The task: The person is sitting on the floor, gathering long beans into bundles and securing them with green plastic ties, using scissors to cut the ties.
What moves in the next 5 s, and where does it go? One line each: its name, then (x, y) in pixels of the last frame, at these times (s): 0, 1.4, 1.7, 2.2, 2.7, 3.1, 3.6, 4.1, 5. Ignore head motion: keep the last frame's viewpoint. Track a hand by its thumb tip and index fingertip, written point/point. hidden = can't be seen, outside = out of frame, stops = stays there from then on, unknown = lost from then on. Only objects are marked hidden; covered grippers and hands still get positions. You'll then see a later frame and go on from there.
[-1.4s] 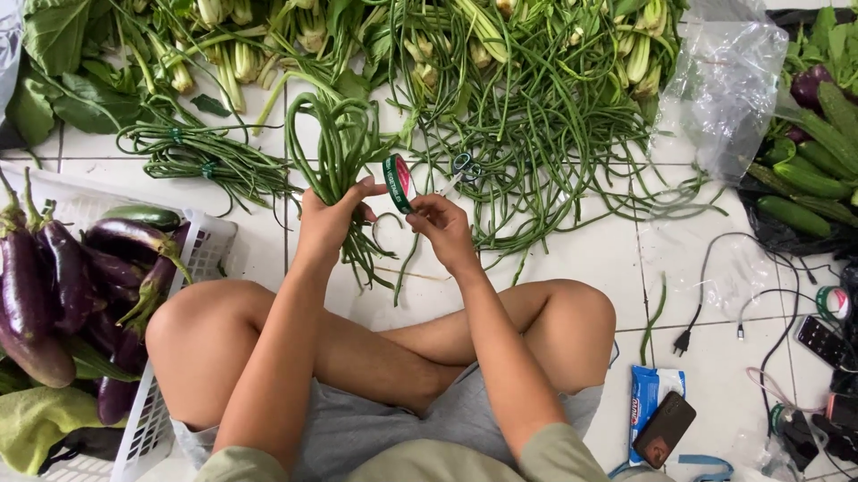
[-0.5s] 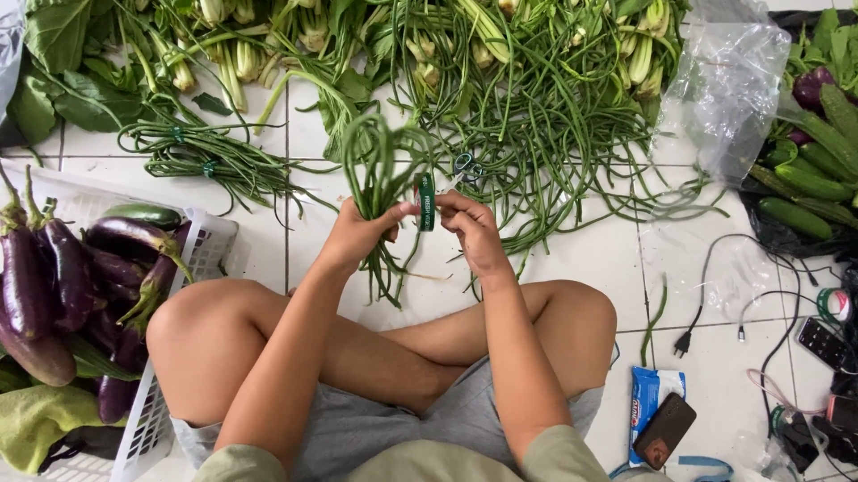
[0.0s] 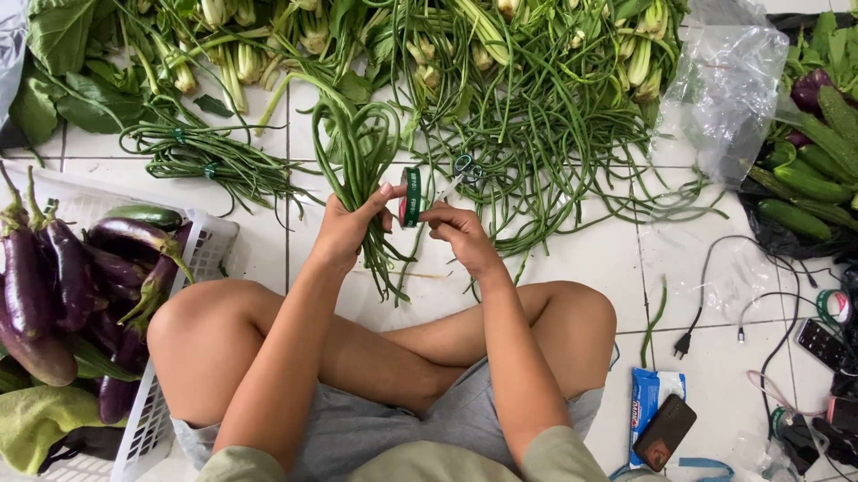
looped bundle of long beans: (359, 187) (374, 200) (376, 201) (393, 192) (396, 200) (379, 192) stops
green tape roll with red core: (410, 197) (425, 197) (423, 201) (432, 200) (421, 236) (419, 223) (414, 223) stops
left hand: (389, 182)/(398, 190) (413, 200)/(411, 211) (414, 203)/(410, 211) (421, 218)/(414, 219) (414, 228)/(402, 225) (409, 204)/(395, 221) stops
right hand: (434, 233)/(417, 217) (423, 218)/(426, 202) (419, 222)/(427, 204) (428, 211)/(439, 207) (422, 237)/(423, 243) (418, 214)/(415, 228) (406, 223)/(397, 231) (411, 227)/(396, 229) (415, 225)/(402, 234)

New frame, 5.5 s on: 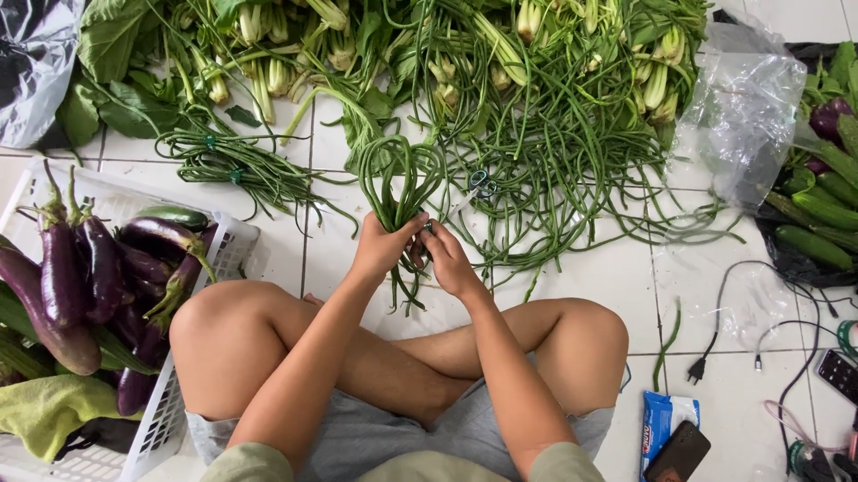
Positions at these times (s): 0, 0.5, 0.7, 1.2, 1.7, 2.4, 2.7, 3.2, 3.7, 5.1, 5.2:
green tape roll with red core: (424, 237) (424, 237) (424, 237) (422, 235) (416, 228) (402, 216) (402, 215) (407, 218) (410, 220) (415, 228) (415, 228)
right hand: (422, 230)/(410, 245) (421, 236)/(410, 245) (420, 237)/(410, 246) (424, 233)/(412, 247) (418, 234)/(418, 232) (418, 238)/(423, 227) (420, 237)/(420, 225) (422, 243)/(424, 240) (424, 240)/(425, 240) (421, 235)/(416, 228) (421, 236)/(416, 229)

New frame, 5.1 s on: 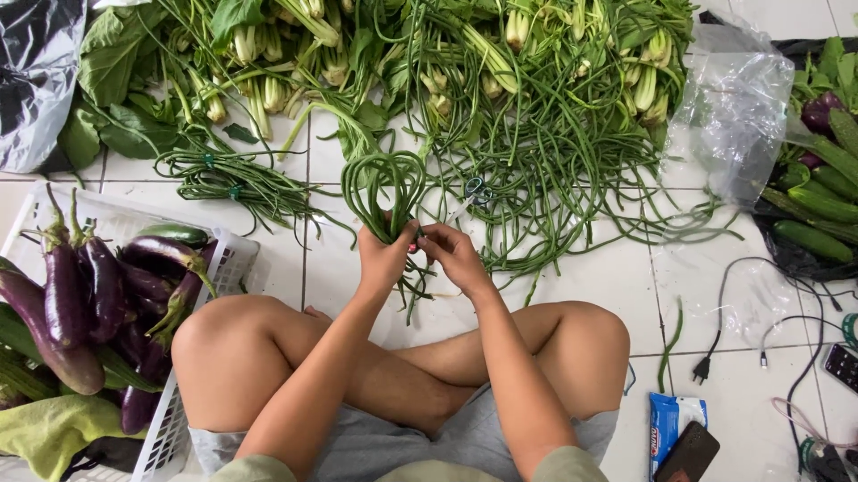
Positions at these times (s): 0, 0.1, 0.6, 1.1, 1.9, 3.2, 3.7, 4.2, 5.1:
green tape roll with red core: (413, 234) (413, 234) (406, 226) (401, 222) (403, 225) (412, 226) (403, 221) stops
left hand: (409, 224)/(403, 229) (408, 224)/(403, 228) (406, 225)/(403, 233) (412, 230)/(408, 238) (413, 234)/(409, 241) (407, 225)/(399, 228) (413, 230)/(406, 239) (417, 232)/(410, 244) (417, 237)/(410, 248)
right hand: (419, 241)/(414, 234) (419, 242)/(414, 235) (417, 240)/(423, 231) (425, 244)/(427, 243) (429, 248)/(425, 250) (431, 240)/(430, 237) (427, 242)/(430, 236) (428, 241)/(431, 239) (426, 241)/(427, 244)

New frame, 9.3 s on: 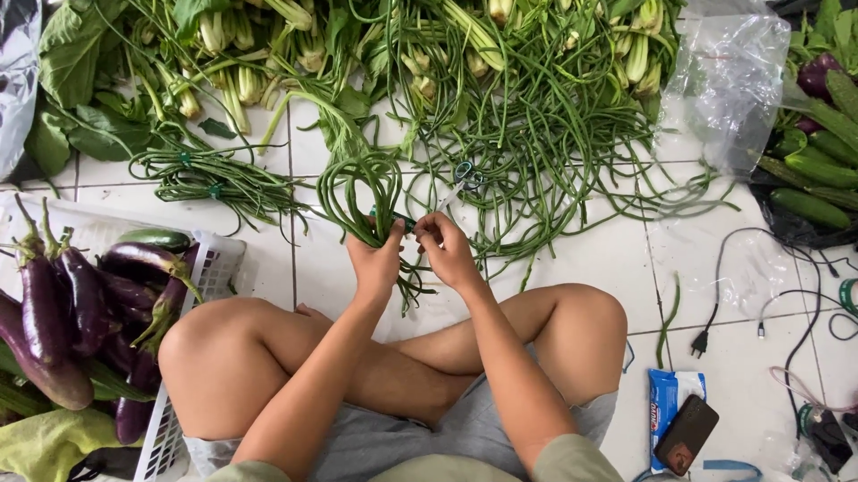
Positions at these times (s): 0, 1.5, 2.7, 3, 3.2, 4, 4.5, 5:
looped bundle of long beans: (367, 214) (355, 214) (367, 201) (398, 225) (404, 226) (410, 222) (405, 228) (396, 215)
green tape roll with red core: (398, 221) (399, 212) (453, 229) (419, 245) (420, 247) (421, 255) (422, 260) (410, 243)
left hand: (396, 223)/(388, 228) (389, 211)/(382, 212) (396, 216)/(386, 223) (407, 253)/(396, 241) (402, 263)/(388, 234) (405, 264)/(393, 241) (428, 257)/(399, 237) (397, 209)/(393, 230)
right hand: (422, 231)/(416, 231) (429, 215)/(428, 221) (476, 209)/(480, 211) (439, 236)/(442, 233) (415, 238)/(420, 236) (400, 232)/(401, 236) (421, 215)/(418, 234) (453, 211)/(448, 223)

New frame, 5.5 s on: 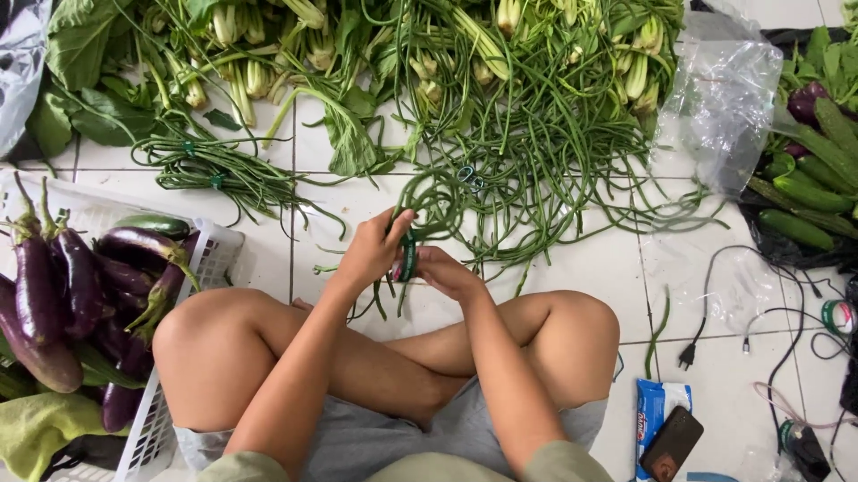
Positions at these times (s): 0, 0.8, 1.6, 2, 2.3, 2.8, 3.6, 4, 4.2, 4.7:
looped bundle of long beans: (413, 222) (435, 289) (425, 276) (426, 274) (426, 275) (422, 278) (410, 230) (415, 227) (414, 227) (409, 211)
green tape roll with red core: (405, 257) (428, 260) (440, 231) (440, 227) (439, 232) (432, 247) (437, 242) (441, 251) (439, 251) (426, 240)
left hand: (410, 215)/(407, 236) (447, 292)/(433, 303) (440, 290)/(434, 272) (441, 287)/(428, 260) (442, 284)/(413, 256) (442, 283)/(423, 291) (409, 232)/(409, 246) (419, 239)/(414, 242) (421, 239)/(417, 241) (400, 203)/(403, 222)
right hand: (400, 265)/(394, 260) (439, 254)/(419, 259) (460, 206)/(443, 210) (453, 202)/(441, 208) (450, 201)/(440, 206) (433, 228)/(415, 229) (439, 242)/(434, 257) (445, 233)/(435, 246) (435, 241)/(429, 255) (428, 238)/(423, 252)

